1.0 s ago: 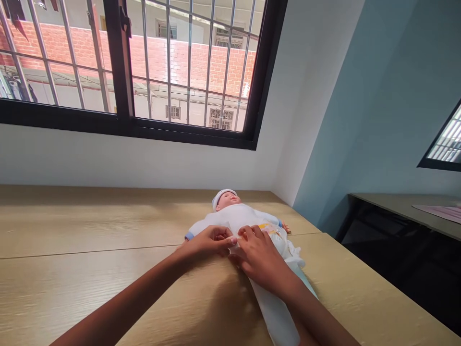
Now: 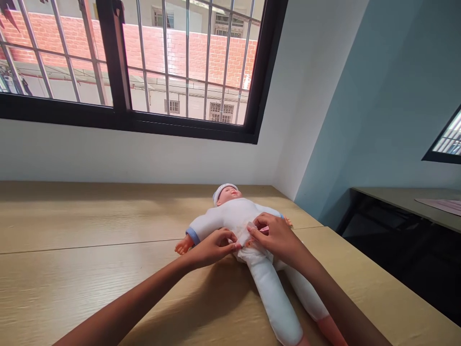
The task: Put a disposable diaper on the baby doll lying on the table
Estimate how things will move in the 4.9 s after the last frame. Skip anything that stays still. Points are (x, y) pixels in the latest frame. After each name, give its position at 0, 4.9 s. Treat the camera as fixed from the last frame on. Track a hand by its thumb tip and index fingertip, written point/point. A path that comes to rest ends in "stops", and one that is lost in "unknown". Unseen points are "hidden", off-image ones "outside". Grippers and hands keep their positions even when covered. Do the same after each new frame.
white disposable diaper: (256, 248) (267, 240)
left hand: (245, 246)/(237, 254) (276, 302)/(279, 255)

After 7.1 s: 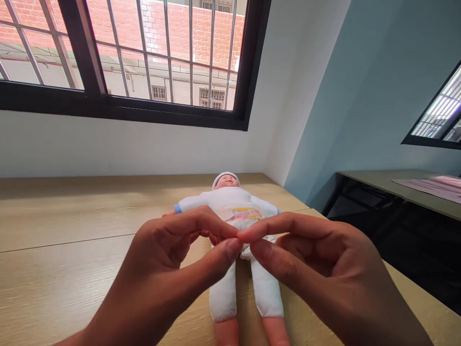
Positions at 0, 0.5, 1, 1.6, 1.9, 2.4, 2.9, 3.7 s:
left hand: (244, 246)/(248, 259) (240, 244)/(237, 259) (229, 231)/(223, 252) (234, 226)/(225, 249) (236, 229)/(232, 251) (235, 238)/(233, 259) (239, 244)/(248, 247) (234, 246)/(217, 275)
right hand: (249, 240)/(238, 247) (246, 256)/(230, 256) (242, 252)/(222, 243) (239, 222)/(228, 230) (240, 226)/(230, 233) (245, 230)/(239, 235) (255, 228)/(240, 243) (258, 239)/(231, 241)

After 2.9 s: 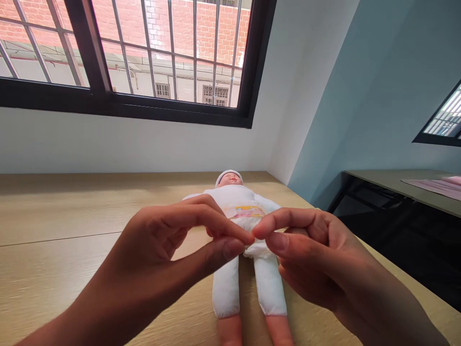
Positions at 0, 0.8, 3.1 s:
left hand: (245, 243)/(254, 247) (239, 245)/(222, 274) (225, 251)/(237, 278)
right hand: (261, 228)/(245, 242) (264, 239)/(236, 240) (244, 287)/(224, 276)

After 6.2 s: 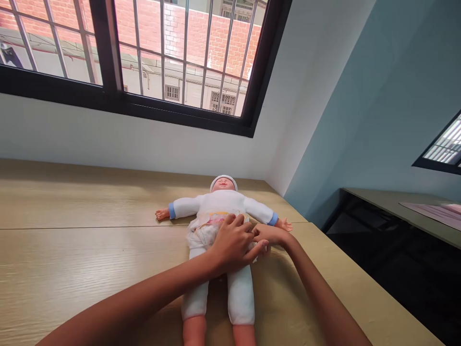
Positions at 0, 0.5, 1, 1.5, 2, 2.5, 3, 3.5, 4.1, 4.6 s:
baby doll in white outfit: (220, 211) (223, 205) (223, 206) (218, 202) (215, 200) (219, 206) stops
white disposable diaper: (209, 230) (200, 222) (198, 222) (194, 217) (204, 235) (207, 240) (206, 241) (196, 223) (198, 220) (197, 218)
left hand: (266, 244)/(255, 244) (250, 240)/(234, 247) (241, 235)/(233, 244) (235, 228)/(230, 234) (234, 229)/(225, 231) (237, 236)/(229, 239) (240, 240)/(238, 236) (252, 240)/(243, 239) (248, 237)/(243, 237) (240, 236)/(237, 234)
right hand: (243, 244)/(251, 253) (250, 251)/(259, 261) (247, 258)/(252, 256) (218, 270)/(214, 265) (229, 263)/(230, 270) (249, 251)/(255, 262) (263, 227)/(268, 236) (255, 235)/(261, 241) (253, 239)/(259, 247) (257, 237)/(265, 245)

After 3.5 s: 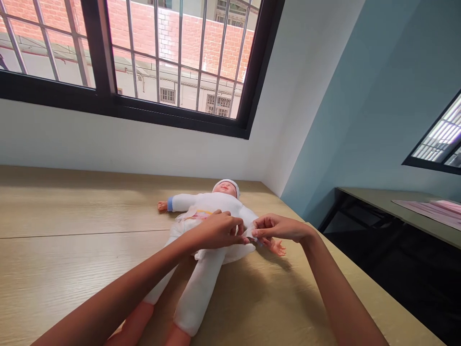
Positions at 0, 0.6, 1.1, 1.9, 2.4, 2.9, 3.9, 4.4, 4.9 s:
white disposable diaper: (193, 226) (194, 223) (194, 222) (199, 225) (202, 229) (211, 233) stops
left hand: (250, 242)/(241, 242) (245, 239)/(240, 239) (237, 238)/(235, 236) (239, 245)/(240, 244) (249, 254)/(246, 254) (257, 283)/(250, 257) (261, 297)/(252, 286) (251, 262)/(244, 259) (199, 220)/(201, 217)
right hand: (253, 236)/(259, 243) (250, 241)/(257, 248) (254, 239)/(262, 247) (254, 239)/(260, 245) (250, 226)/(253, 232) (246, 223)/(246, 227) (227, 227)/(234, 237) (241, 197)/(235, 203) (222, 231)/(224, 228)

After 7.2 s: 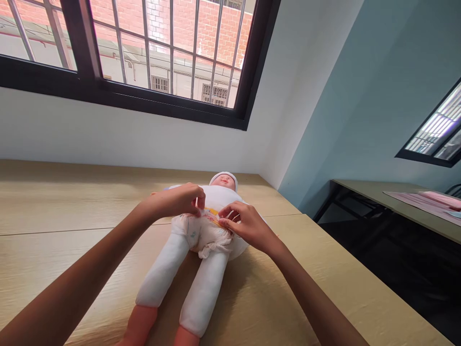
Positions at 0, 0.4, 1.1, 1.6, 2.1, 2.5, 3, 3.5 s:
baby doll in white outfit: (212, 209) (212, 209) (212, 209) (212, 209) (212, 209) (212, 209) (210, 219) (220, 244)
white disposable diaper: (206, 232) (205, 232) (199, 235) (195, 231) (191, 243) (191, 257) (223, 313) (223, 313)
left hand: (196, 213)/(198, 214) (195, 217)/(199, 214) (190, 217)/(194, 221) (194, 217)/(197, 219) (197, 216)/(189, 213) (198, 216)/(185, 219) (193, 265)/(191, 228) outside/(213, 260)
right hand: (220, 222)/(219, 222) (218, 227)/(222, 224) (214, 230)/(218, 229) (216, 229)/(218, 226) (218, 234)/(212, 230) (211, 245)/(209, 227) (199, 275)/(227, 239) (245, 329)/(261, 263)

